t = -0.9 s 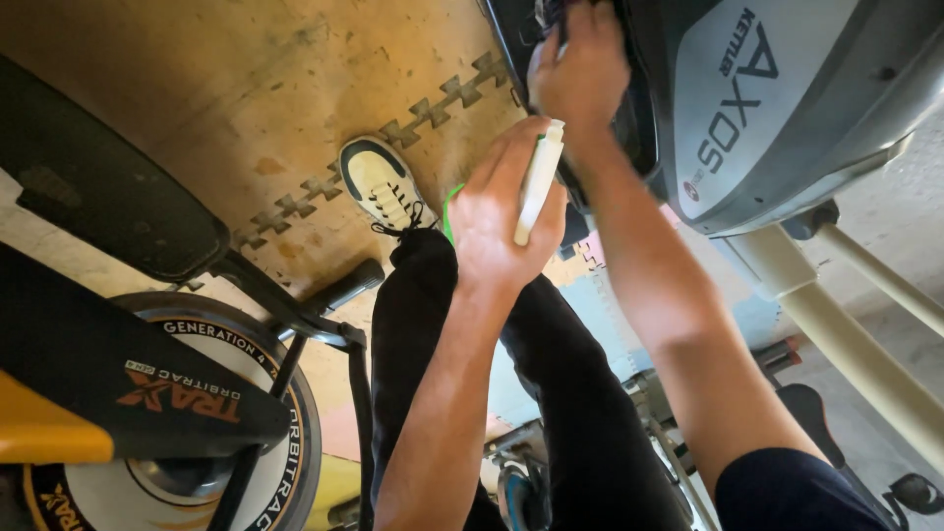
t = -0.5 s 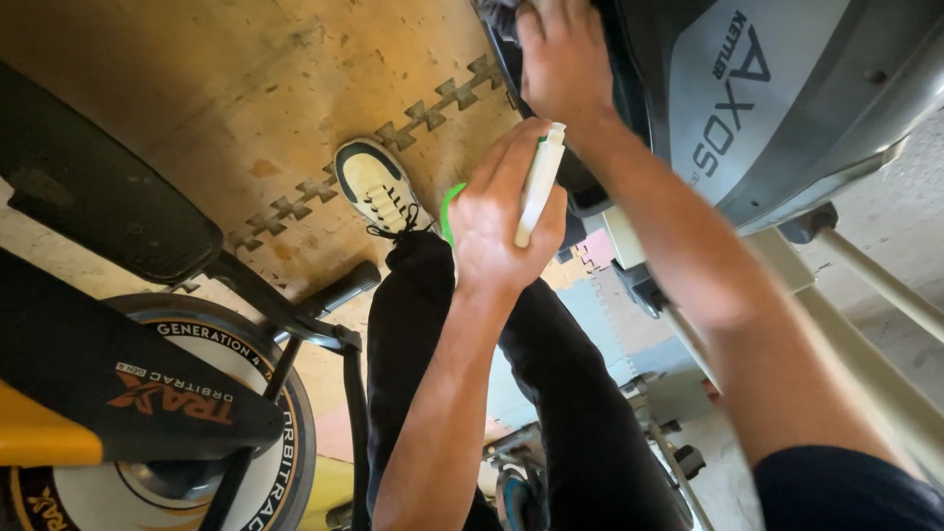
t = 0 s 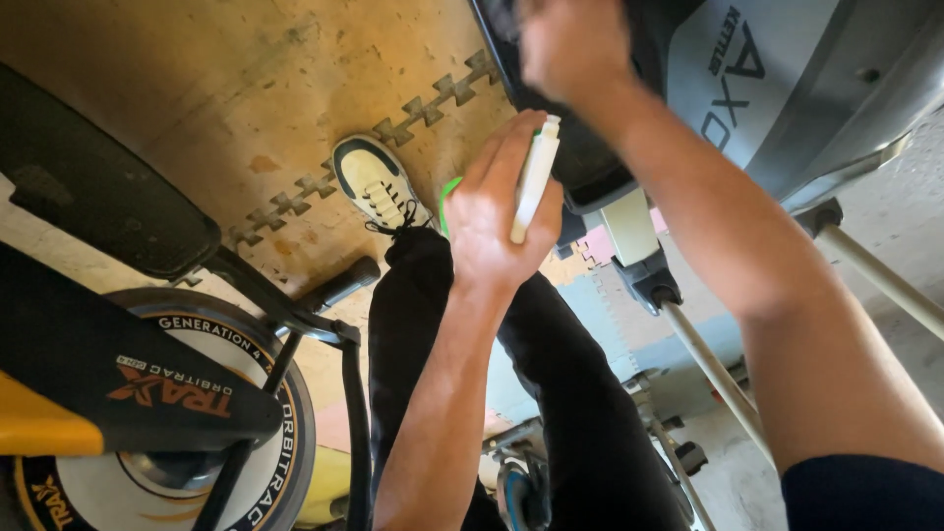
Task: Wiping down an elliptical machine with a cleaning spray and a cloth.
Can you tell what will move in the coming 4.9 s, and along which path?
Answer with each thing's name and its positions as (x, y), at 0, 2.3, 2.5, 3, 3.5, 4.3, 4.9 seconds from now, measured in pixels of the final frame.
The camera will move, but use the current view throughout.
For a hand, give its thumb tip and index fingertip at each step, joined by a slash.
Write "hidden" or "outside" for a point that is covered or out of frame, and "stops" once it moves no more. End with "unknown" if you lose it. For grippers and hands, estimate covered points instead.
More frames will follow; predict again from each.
green spray bottle with white trigger head: (506, 195) (519, 227) (519, 236) (535, 234) (520, 221) (485, 209) (493, 210)
dark and pale grey cleaning cloth: (509, 21) hidden (631, 77) (621, 209) (465, 120) (537, 102) (550, 76)
left hand: (534, 176)/(536, 119) (548, 207)/(551, 155) (548, 216)/(548, 164) (562, 214)/(569, 170) (540, 202)/(537, 160) (506, 192)/(496, 140) (509, 185)/(507, 139)
right hand: (532, 35)/(529, 17) (604, 48)/(600, 48) (615, 111)/(610, 81) (578, 205)/(587, 187) (483, 109)/(478, 87) (532, 127)/(527, 92) (563, 105)/(558, 69)

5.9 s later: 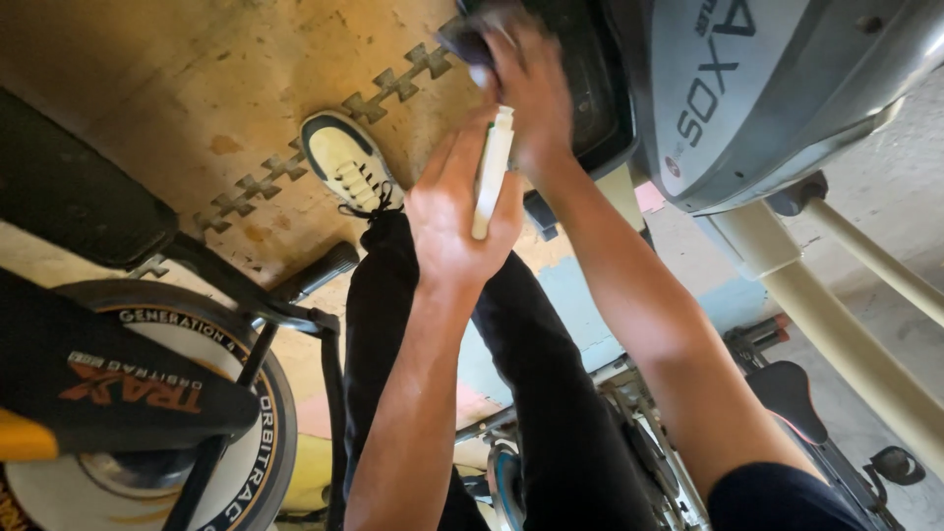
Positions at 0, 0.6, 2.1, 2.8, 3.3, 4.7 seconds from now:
green spray bottle with white trigger head: (479, 186) (482, 188) (476, 299) (505, 266) (515, 271) (514, 276)
dark and pale grey cleaning cloth: (484, 40) (519, 9) (542, 54) (556, 78) (525, 91) (540, 110)
left hand: (502, 163)/(493, 106) (503, 167)/(490, 107) (493, 286)/(481, 247) (521, 254)/(514, 210) (534, 260)/(528, 216) (533, 261)/(533, 218)
right hand: (494, 76)/(487, 33) (519, 2)/outside (560, 67)/(560, 35) (564, 104)/(573, 56) (531, 132)/(528, 91) (542, 139)/(547, 100)

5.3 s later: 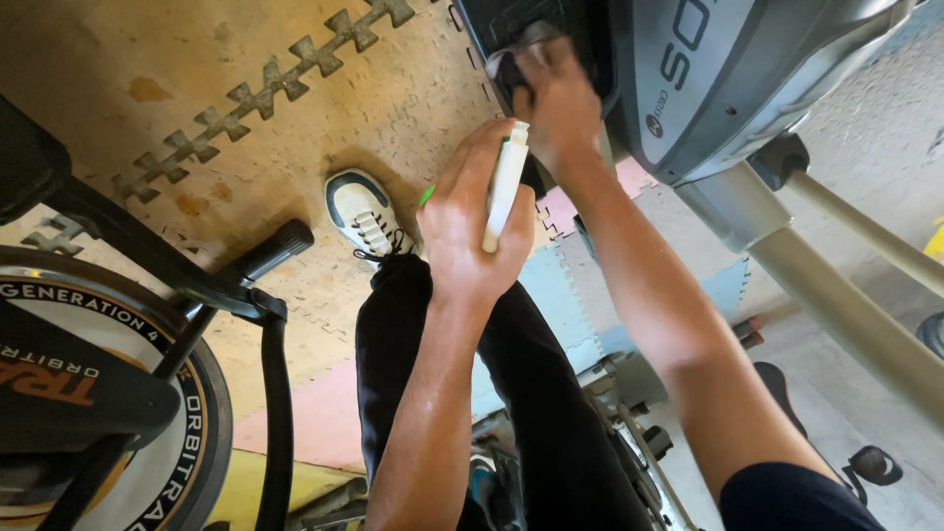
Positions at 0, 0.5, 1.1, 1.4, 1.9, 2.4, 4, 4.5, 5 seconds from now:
green spray bottle with white trigger head: (484, 199) (478, 202) (482, 202) (477, 202) (480, 207) (481, 212) (463, 204) (484, 201) (475, 197)
dark and pale grey cleaning cloth: (519, 59) (555, 46) (553, 45) (554, 45) (533, 74) (539, 73) (529, 76) (519, 48) (543, 62)
left hand: (510, 181)/(505, 120) (505, 183)/(499, 122) (506, 184)/(505, 125) (499, 185)/(499, 125) (503, 190)/(501, 129) (503, 198)/(505, 137) (490, 187)/(488, 127) (514, 182)/(511, 125) (504, 180)/(502, 120)
right hand: (524, 95)/(521, 55) (563, 74)/(572, 30) (559, 72)/(566, 34) (560, 73)/(566, 36) (535, 113)/(533, 75) (550, 98)/(547, 59) (535, 83)/(538, 61) (536, 29)/(548, 35) (545, 67)/(560, 22)

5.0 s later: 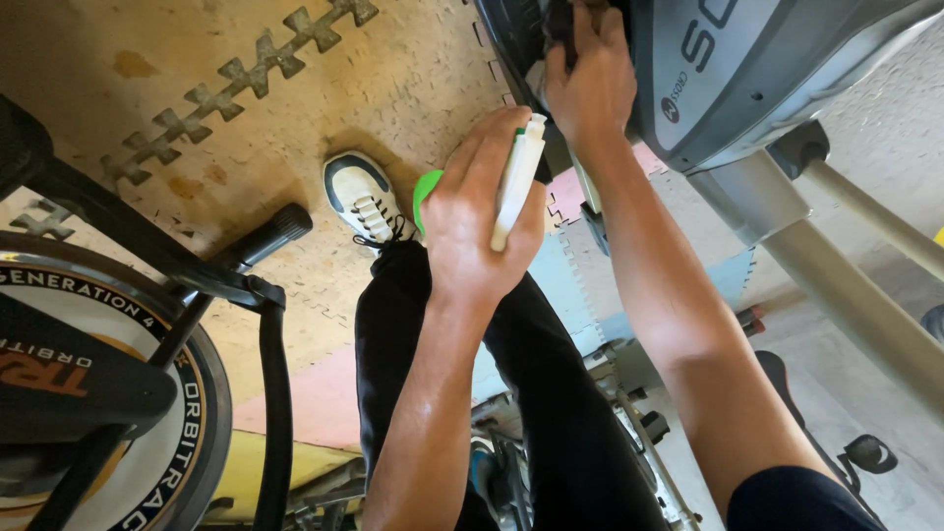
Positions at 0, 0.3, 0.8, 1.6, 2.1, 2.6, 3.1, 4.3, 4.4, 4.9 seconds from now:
green spray bottle with white trigger head: (485, 192) (487, 191) (485, 194) (487, 205) (552, 214) (594, 229) (604, 236) (595, 289) (589, 305) (680, 456)
dark and pale grey cleaning cloth: (558, 41) (534, 38) (552, 20) (534, 93) (614, 109) (611, 139) (623, 170) (624, 219) (623, 237) (713, 362)
left hand: (517, 174)/(517, 109) (524, 174)/(524, 108) (522, 177)/(520, 111) (521, 187)/(520, 124) (587, 198)/(596, 147) (627, 220)/(643, 177) (636, 230)/(653, 188) (622, 288)/(639, 254) (615, 304)/(628, 268) (727, 471)/(749, 427)
right hand: (560, 46)/outside (554, 4)/(560, 1) (576, 14)/(575, 5) (549, 125)/(537, 69) (599, 126)/(642, 85) (590, 151)/(628, 133) (606, 178)/(642, 163) (612, 244)/(638, 209) (615, 273)/(625, 228) (714, 382)/(738, 352)

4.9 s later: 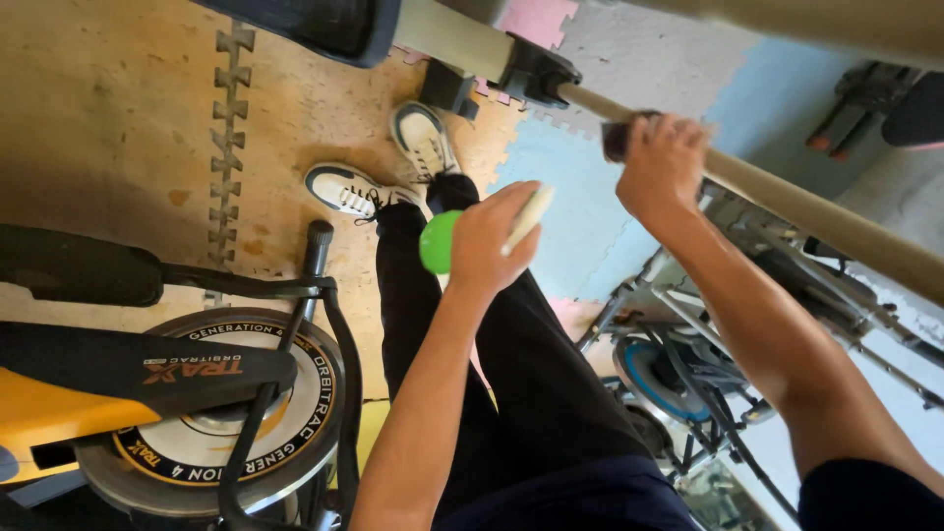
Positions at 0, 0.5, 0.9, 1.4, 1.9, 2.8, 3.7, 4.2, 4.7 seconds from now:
green spray bottle with white trigger head: (479, 233) (528, 238) (555, 269) (533, 363) (520, 490) outside outside outside outside
dark and pale grey cleaning cloth: (627, 140) (573, 103) (650, 133) (628, 232) (584, 379) outside outside outside outside
left hand: (534, 225)/(535, 182) (583, 223)/(584, 189) (608, 242)/(602, 212) (572, 338)/(564, 315) (547, 472)/(536, 450) outside outside outside outside
right hand: (638, 158)/(647, 115) (592, 112)/(592, 85) (676, 143)/(686, 124) (654, 243)/(640, 215) (599, 381)/(583, 355) outside outside outside outside

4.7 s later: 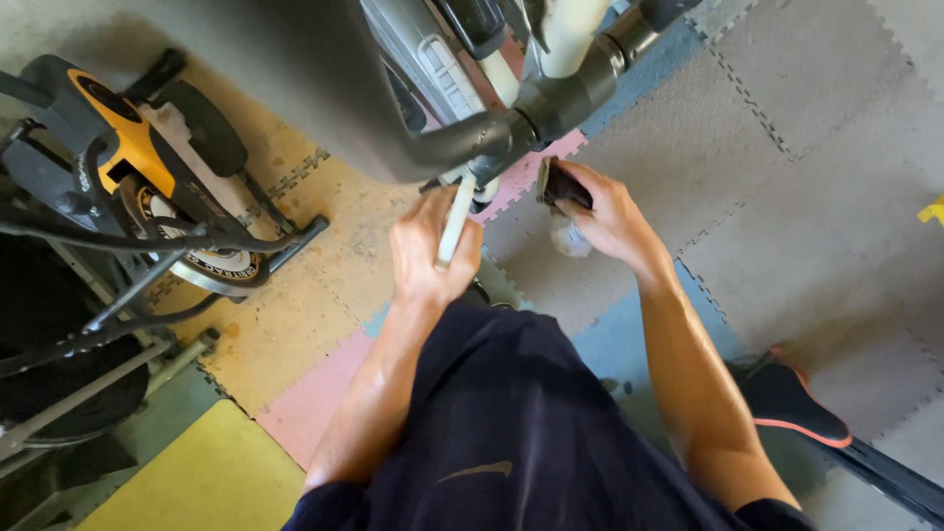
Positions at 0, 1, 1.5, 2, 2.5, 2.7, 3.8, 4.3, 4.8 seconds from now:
green spray bottle with white trigger head: (451, 229) (509, 314) (480, 311) (382, 356) (345, 350) (353, 345) (476, 268) (575, 197) (628, 175)
dark and pale grey cleaning cloth: (563, 201) (502, 123) (457, 178) (375, 90) (422, 198) (359, 140) (526, 119) (582, 9) (660, 10)
left hand: (461, 220)/(460, 193) (514, 296)/(491, 261) (490, 291)/(472, 255) (393, 336)/(386, 284) (361, 333)/(362, 287) (370, 329)/(373, 284) (490, 256)/(496, 211) (594, 180)/(587, 133) (644, 162)/(633, 118)
right hand: (562, 202)/(558, 164) (519, 104)/(486, 97) (457, 170)/(438, 108) (451, 19)/outside (412, 189)/(474, 116) (373, 80)/(422, 32) (532, 132)/(532, 77) (584, 30)/outside (674, 2)/outside

